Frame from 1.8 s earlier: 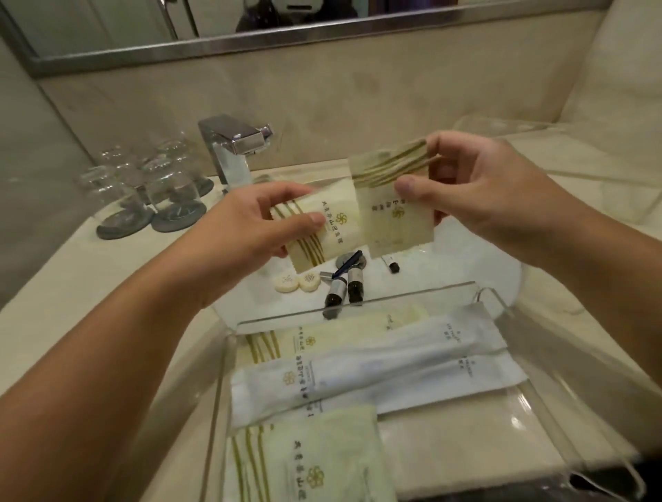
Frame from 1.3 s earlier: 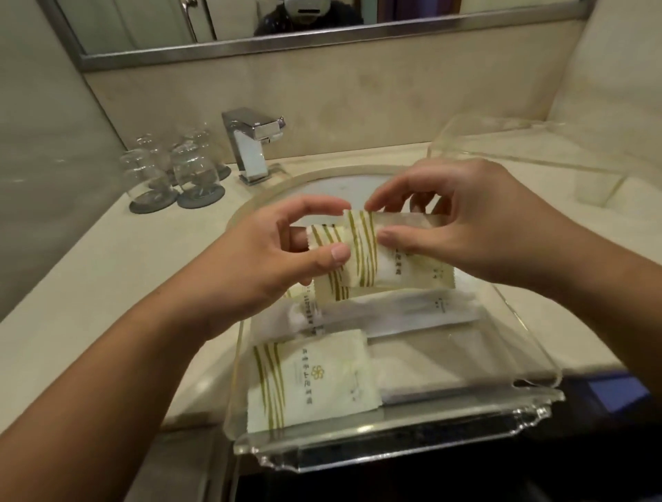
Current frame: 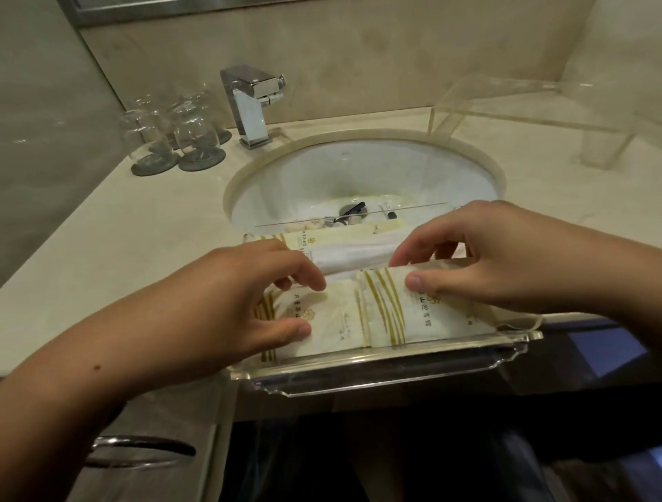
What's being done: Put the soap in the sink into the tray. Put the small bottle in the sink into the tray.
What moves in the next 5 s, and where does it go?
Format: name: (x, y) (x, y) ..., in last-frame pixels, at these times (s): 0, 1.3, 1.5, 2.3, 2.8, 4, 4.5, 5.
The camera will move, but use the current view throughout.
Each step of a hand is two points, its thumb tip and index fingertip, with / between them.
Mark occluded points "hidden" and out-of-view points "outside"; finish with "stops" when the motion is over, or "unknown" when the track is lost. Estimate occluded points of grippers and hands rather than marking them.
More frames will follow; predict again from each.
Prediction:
cream cotton pad packet with gold stripes: (426, 307) (412, 300) stops
small dark bottle with white label: (334, 222) (334, 222) (334, 222) (334, 222) (332, 234) (327, 188) (314, 188) (292, 276)
small dark bottle with beige label: (354, 220) (354, 220) (354, 220) (354, 220) (354, 229) (377, 187) (387, 185) (386, 264)
left hand: (316, 336)/(330, 289) (322, 305)/(328, 281) (313, 249)/(325, 234) (313, 210)/(317, 205) (346, 225)/(325, 228) (329, 197)/(326, 188) (317, 204)/(321, 185) (297, 302)/(301, 278)
right hand: (408, 280)/(389, 272) (385, 279)/(368, 264) (376, 230)/(362, 220) (360, 201)/(348, 197) (375, 230)/(347, 217) (372, 193)/(371, 185) (384, 197)/(379, 180) (382, 283)/(374, 258)

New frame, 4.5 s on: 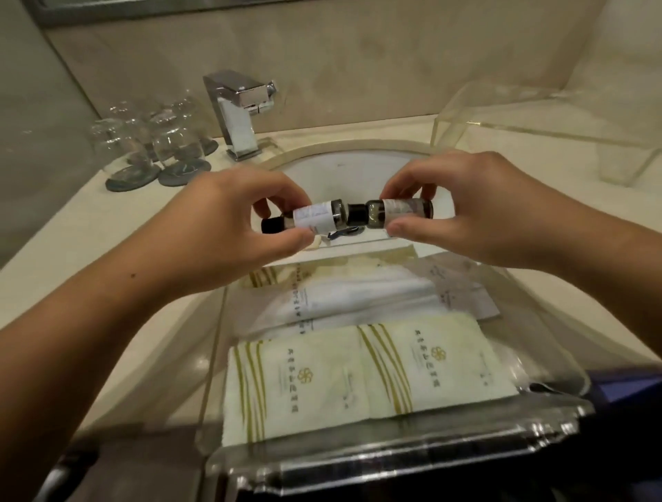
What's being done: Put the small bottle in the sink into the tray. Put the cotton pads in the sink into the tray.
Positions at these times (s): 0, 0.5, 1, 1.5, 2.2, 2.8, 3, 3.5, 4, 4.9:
small dark bottle with white label: (308, 218) (280, 342) (270, 410) (280, 427) (285, 419) (278, 419) stops
small dark bottle with beige label: (393, 212) (396, 316) (395, 379) (401, 403) stops
small wrapped heart-shaped soap: (310, 241) (310, 241) (310, 241) (310, 241) (310, 241) (310, 241) (310, 241) (310, 241) (313, 243) (321, 230)
left hand: (312, 237)/(316, 214) (288, 375)/(293, 339) (273, 444)/(281, 399) (267, 457)/(296, 413) (269, 434)/(292, 397) (278, 219)/(293, 216) (289, 211)/(298, 208) (291, 241)/(292, 224) (301, 250)/(291, 231) (303, 254)/(294, 240)
right hand: (390, 227)/(384, 206) (395, 349)/(382, 310) (398, 430)/(376, 378) (409, 439)/(374, 398) (406, 410)/(375, 380) (372, 211)/(361, 220) (358, 202)/(352, 208) (325, 235)/(310, 226) (326, 250)/(300, 245) (322, 235)/(309, 222)

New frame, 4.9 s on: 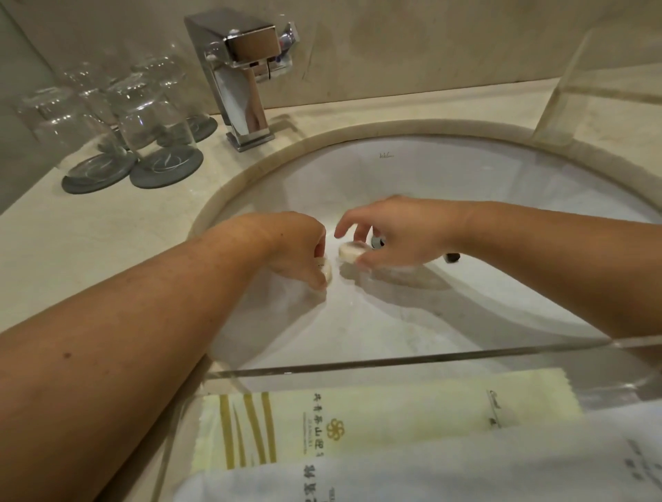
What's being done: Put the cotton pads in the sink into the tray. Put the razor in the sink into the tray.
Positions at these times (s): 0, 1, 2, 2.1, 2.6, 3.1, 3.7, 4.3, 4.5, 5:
small wrapped heart-shaped soap: (324, 271) (431, 300) outside outside outside outside stops
small wrapped heart-shaped soap: (354, 252) outside hidden hidden outside outside stops
dark blue disposable razor: (390, 254) (390, 254) (390, 254) (390, 254) (390, 254) (390, 254) (390, 254) (390, 254) (401, 244) (394, 266)
small white tube with black cap: (451, 256) (451, 256) (451, 256) (451, 256) (451, 256) (451, 256) (451, 256) (451, 256) (451, 256) (436, 265)
left hand: (327, 285)/(315, 261) (508, 406)/(465, 267) outside outside outside unknown

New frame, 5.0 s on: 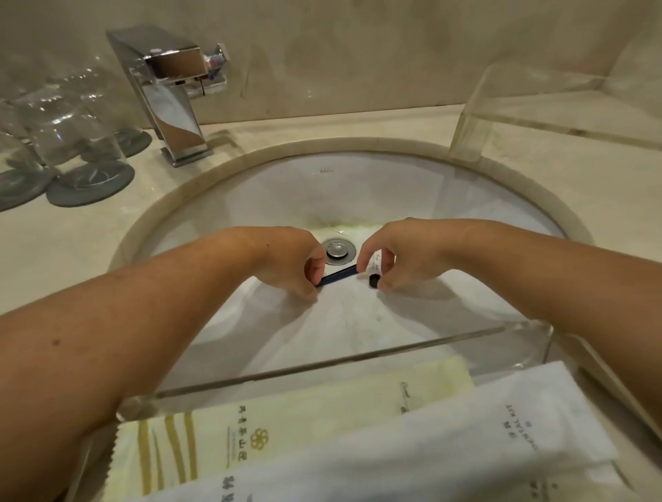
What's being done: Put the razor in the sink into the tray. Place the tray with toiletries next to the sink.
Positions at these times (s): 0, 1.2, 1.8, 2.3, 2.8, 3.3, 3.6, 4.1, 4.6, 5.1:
cream cotton pad packet with gold stripes: outside outside outside outside outside outside outside outside outside (469, 339)
cream cotton pad packet with gold stripes: outside outside outside outside outside outside outside outside outside (602, 353)
small dark bottle with beige label: outside outside outside outside outside outside outside outside outside (653, 500)
dark blue disposable razor: (337, 275) (320, 218) (322, 277) hidden outside hidden hidden hidden hidden outside
small white tube with black cap: (374, 271) (368, 235) (458, 316) hidden hidden hidden hidden hidden hidden hidden
clear acrylic tray: (357, 450) (357, 450) (357, 450) (357, 450) (357, 450) (357, 450) (357, 450) (357, 450) (355, 453) (468, 311)
left hand: (318, 296)/(313, 284) (292, 230)/(307, 221) (260, 311)/(295, 285) unknown
right hand: (374, 285)/(358, 273) (367, 248)/(376, 232) (451, 349)/(443, 287) unknown

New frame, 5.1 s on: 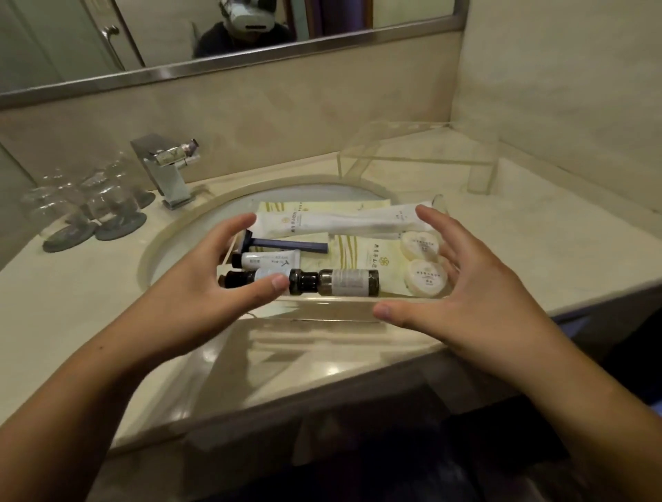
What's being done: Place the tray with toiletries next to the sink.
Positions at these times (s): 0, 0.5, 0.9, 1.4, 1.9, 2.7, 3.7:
cream cotton pad packet with gold stripes: (312, 259) (368, 215) (380, 209) (384, 190) (389, 178) hidden hidden
cream cotton pad packet with gold stripes: (370, 256) (414, 218) (423, 208) (423, 192) (429, 181) (436, 152) (433, 139)
small dark bottle with white label: (264, 279) (330, 216) (347, 207) (358, 188) (361, 173) (376, 151) (398, 152)
small dark bottle with beige label: (343, 283) (388, 228) (398, 218) (401, 199) (405, 184) (418, 158) (428, 146)
small wrapped heart-shaped soap: (420, 245) (460, 216) (465, 207) (464, 192) hidden hidden hidden
small wrapped heart-shaped soap: (425, 277) (458, 235) (463, 224) (460, 207) (460, 193) hidden hidden
dark blue disposable razor: (284, 245) (350, 187) (364, 179) (372, 162) (378, 152) (388, 133) (394, 134)
small white tube with black cap: (267, 261) (333, 195) (350, 186) (358, 168) (367, 157) (381, 139) (392, 140)
clear acrylic tray: (336, 259) (391, 219) (402, 211) (405, 193) (405, 179) (412, 157) (418, 149)
clear acrylic tray cover: (419, 155) (419, 155) (419, 155) (419, 155) (419, 155) (419, 155) (424, 134)
left hand: (283, 278)/(258, 204) (346, 197)/(331, 163) (357, 185)/(345, 159) (368, 170)/(354, 146) (374, 186)/(360, 150) (377, 160)/(369, 151) (368, 159)/(380, 154)
right hand: (371, 320)/(412, 198) (408, 244)/(452, 169) (417, 229)/(459, 163) (418, 206)/(459, 153) (421, 190)/(446, 154) (438, 163)/(436, 148) (420, 175)/(438, 134)

